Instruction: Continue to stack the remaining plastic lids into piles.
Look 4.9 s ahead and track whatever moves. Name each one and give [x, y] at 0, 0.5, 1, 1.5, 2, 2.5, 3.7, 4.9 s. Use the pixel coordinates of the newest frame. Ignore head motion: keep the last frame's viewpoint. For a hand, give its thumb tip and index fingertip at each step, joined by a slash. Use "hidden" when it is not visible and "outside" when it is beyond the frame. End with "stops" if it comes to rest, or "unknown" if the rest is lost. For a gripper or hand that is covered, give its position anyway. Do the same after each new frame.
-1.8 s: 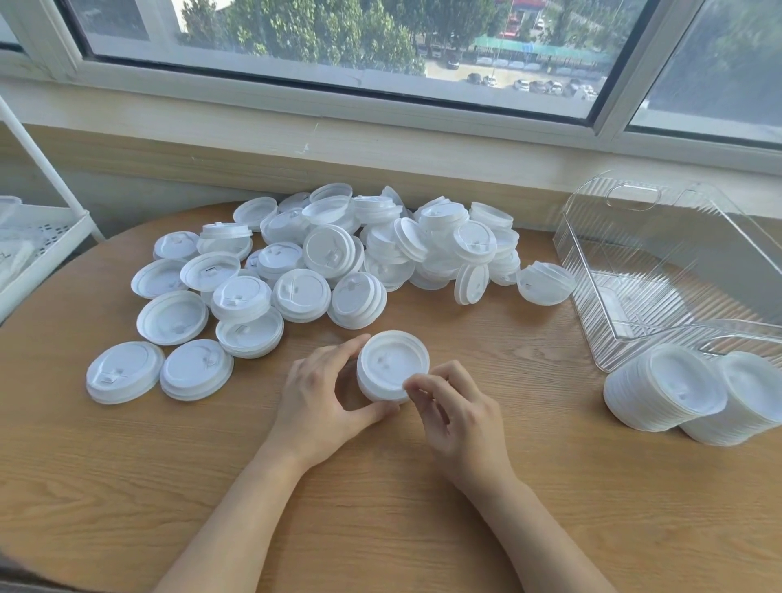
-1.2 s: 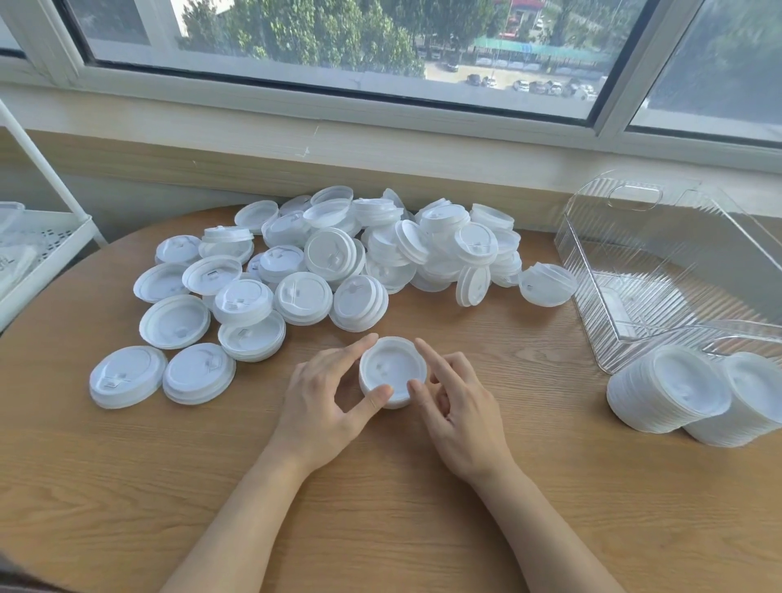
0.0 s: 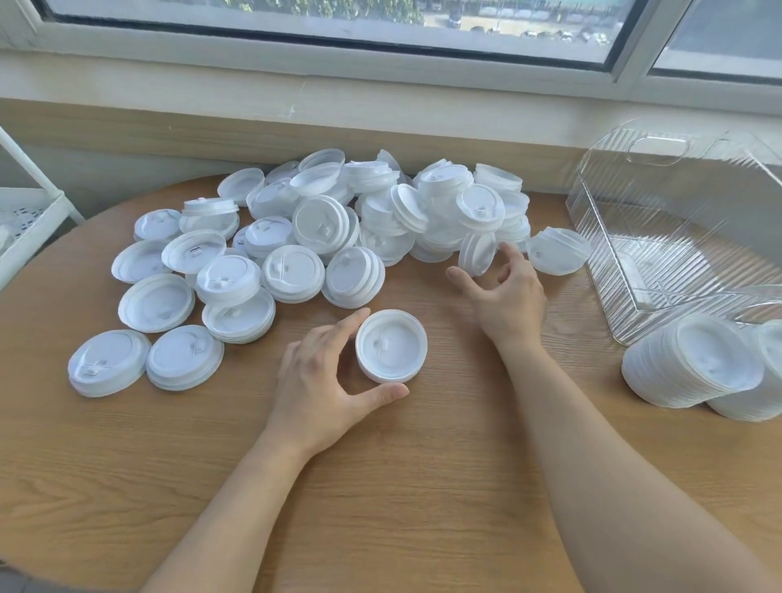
small bunch of nested white lids: [477, 253] [480, 256] [463, 320] [460, 353] [435, 340] [386, 351] [386, 346] hidden
white plastic cup lid: [480, 207] [480, 207] [480, 207] [480, 207] [480, 207] [480, 207] [480, 207] [398, 331]
left hand: [405, 387]/[366, 311] [405, 385]/[368, 314] [400, 382]/[368, 313] [400, 381]/[367, 315] [400, 381]/[368, 315] [397, 384]/[369, 316] [384, 364]/[371, 312] [398, 379]/[365, 310]
right hand: [453, 265]/[503, 241] [450, 264]/[499, 244] [430, 343]/[476, 295] [436, 380]/[476, 312] [420, 371]/[449, 292] [378, 378]/[415, 286] [395, 356]/[411, 307] [427, 355]/[424, 354]

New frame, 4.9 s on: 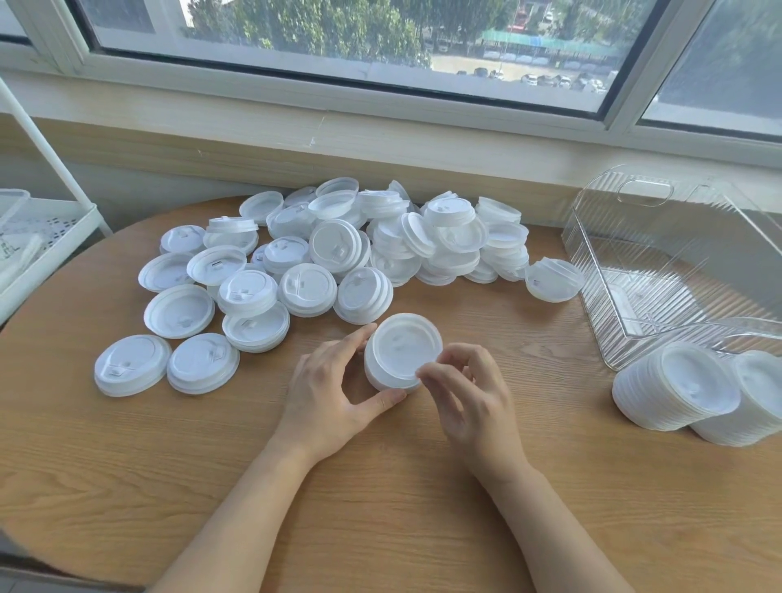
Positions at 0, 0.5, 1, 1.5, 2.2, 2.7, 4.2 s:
white plastic cup lid: [461, 236] [461, 236] [461, 236] [461, 236] [461, 236] [462, 235] [396, 357]
left hand: [404, 391]/[374, 327] [405, 393]/[374, 324] [391, 370]/[376, 325] [392, 376]/[376, 326] [399, 387]/[374, 323] [400, 386]/[373, 321] [392, 372]/[378, 323]
right hand: [430, 371]/[427, 370] [418, 379]/[418, 364] [422, 363]/[425, 323] [414, 371]/[420, 330] [496, 266]/[491, 254] [491, 249]/[484, 244] [419, 360]/[420, 321]

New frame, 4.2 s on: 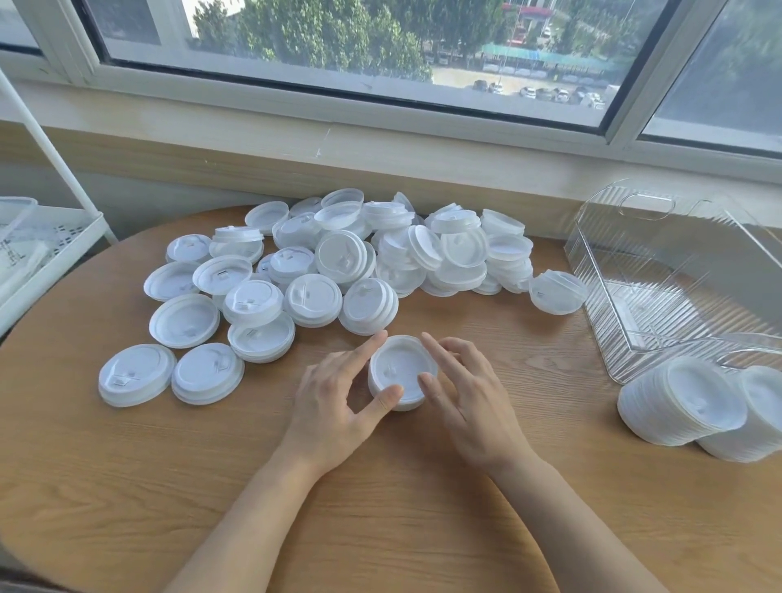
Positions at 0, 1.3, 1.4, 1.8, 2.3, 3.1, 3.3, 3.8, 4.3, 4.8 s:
white plastic cup lid: [464, 247] [461, 245] [462, 243] [469, 252] [402, 367] [404, 371] [402, 370] [395, 362] stops
white plastic cup lid: hidden hidden hidden [468, 278] [468, 278] [468, 278] [468, 278] [467, 275] [470, 275] [460, 304]
left hand: [398, 385]/[384, 335] [412, 412]/[378, 331] [412, 412]/[378, 331] [413, 411]/[380, 332] [416, 410]/[382, 338] [403, 387]/[387, 334] [409, 399]/[385, 333] stops
right hand: [425, 372]/[426, 333] [456, 265]/[459, 254] [461, 262]/[459, 256] [473, 277]/[471, 276] [430, 388]/[425, 389] [425, 374]/[426, 335] [423, 375]/[423, 335] [474, 304]/[479, 286] [472, 299]/[472, 300] [475, 322]/[473, 327]

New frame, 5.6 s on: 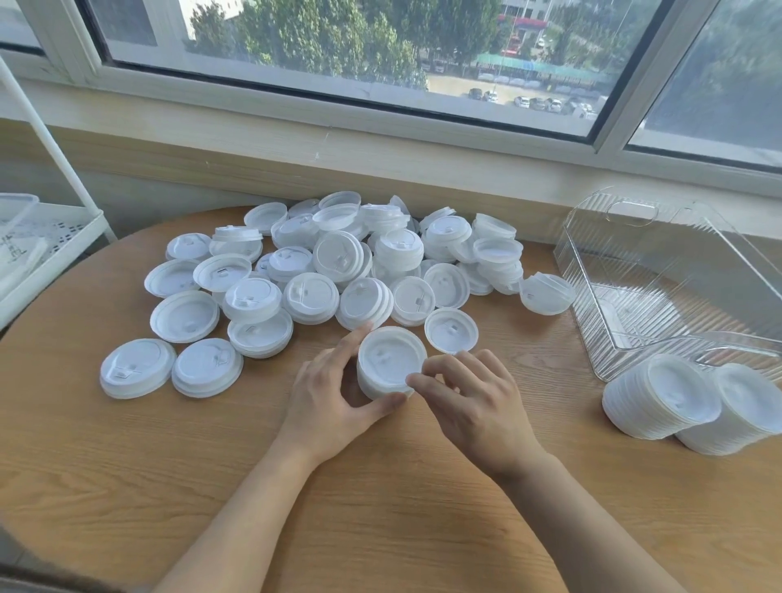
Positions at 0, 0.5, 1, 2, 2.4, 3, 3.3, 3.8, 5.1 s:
white plastic cup lid: [451, 330] [451, 330] [451, 330] [454, 329] [400, 348] stops
white plastic cup lid: [446, 286] [446, 286] [446, 286] [446, 286] [446, 286] [446, 286] [446, 286] [446, 286] [456, 301]
left hand: [406, 397]/[372, 325] [389, 378]/[376, 327] [392, 381]/[376, 326] [403, 389]/[376, 323] [404, 395]/[369, 319] [394, 379]/[375, 323] [392, 382]/[373, 326] [395, 386]/[376, 326] [398, 385]/[375, 324]
right hand: [437, 372]/[420, 373] [415, 367]/[414, 331] [410, 371]/[414, 333] [459, 358]/[459, 356] [417, 373]/[416, 372] [421, 360]/[420, 323] [419, 361]/[420, 326] [411, 365]/[417, 328] [475, 325]/[474, 325]

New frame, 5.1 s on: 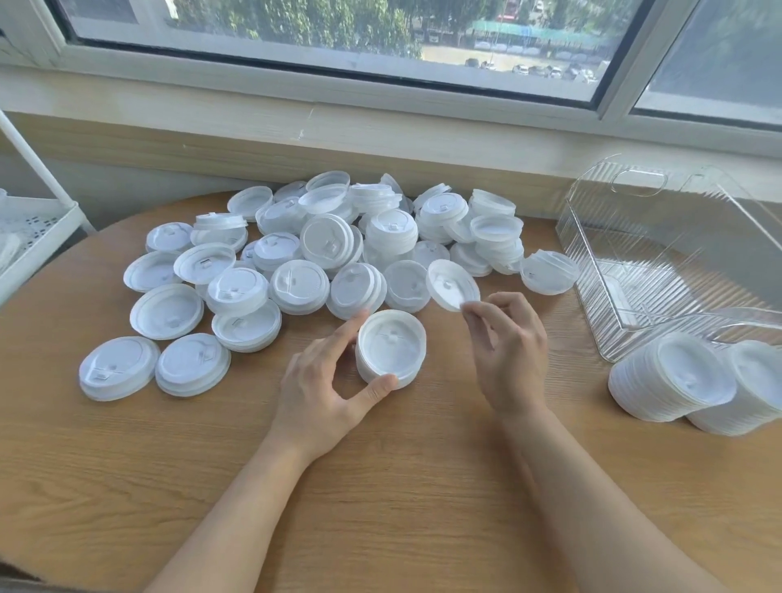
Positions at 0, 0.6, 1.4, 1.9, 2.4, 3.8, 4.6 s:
white plastic cup lid: [452, 285] [392, 343] [390, 342] [390, 342] [390, 341] [370, 337] [370, 337]
left hand: [392, 377]/[366, 312] [388, 373]/[363, 308] [372, 357]/[366, 307] [393, 383]/[367, 310] [388, 375]/[367, 308] [386, 372]/[348, 306] [389, 374]/[350, 304]
right hand: [473, 309]/[472, 309] [428, 349]/[422, 313] [416, 342]/[414, 309] [421, 343]/[416, 311] [422, 342]/[419, 310] [398, 324]/[433, 274] [392, 310]/[428, 267]

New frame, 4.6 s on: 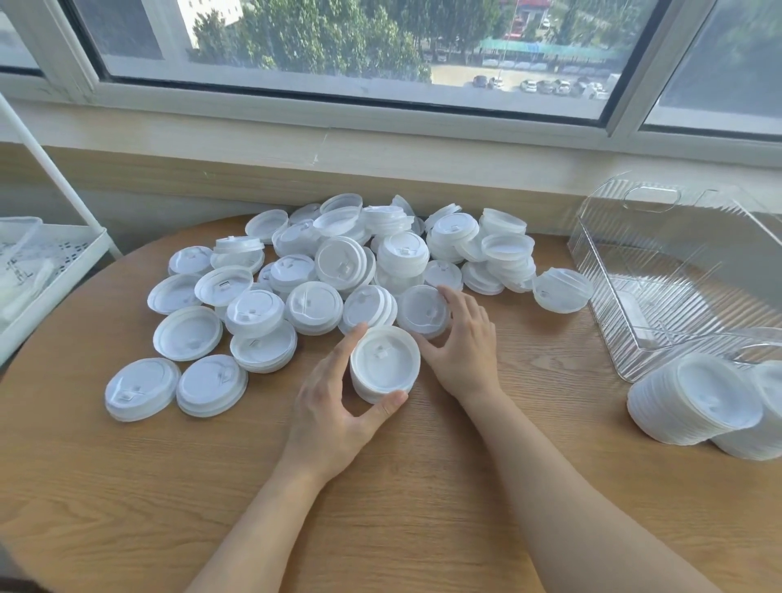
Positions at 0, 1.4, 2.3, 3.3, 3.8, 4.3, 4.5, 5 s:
white plastic cup lid: [424, 311] [389, 364] [390, 365] [361, 356] [361, 356] hidden hidden hidden
white plastic cup lid: [365, 309] [365, 309] [365, 309] [381, 300] [430, 327] [388, 362] stops
left hand: [403, 395]/[364, 326] [399, 390]/[365, 323] [393, 381]/[374, 332] [383, 375]/[334, 321] [402, 396]/[360, 328] [409, 417]/[366, 327] [400, 403]/[363, 325] [385, 391]/[370, 337]
right hand: [405, 330]/[440, 287] [419, 365]/[412, 335] [408, 366]/[410, 328] [393, 321]/[404, 297] [444, 360]/[440, 352] [413, 386]/[398, 384] [414, 379]/[409, 351] [408, 372]/[409, 334]

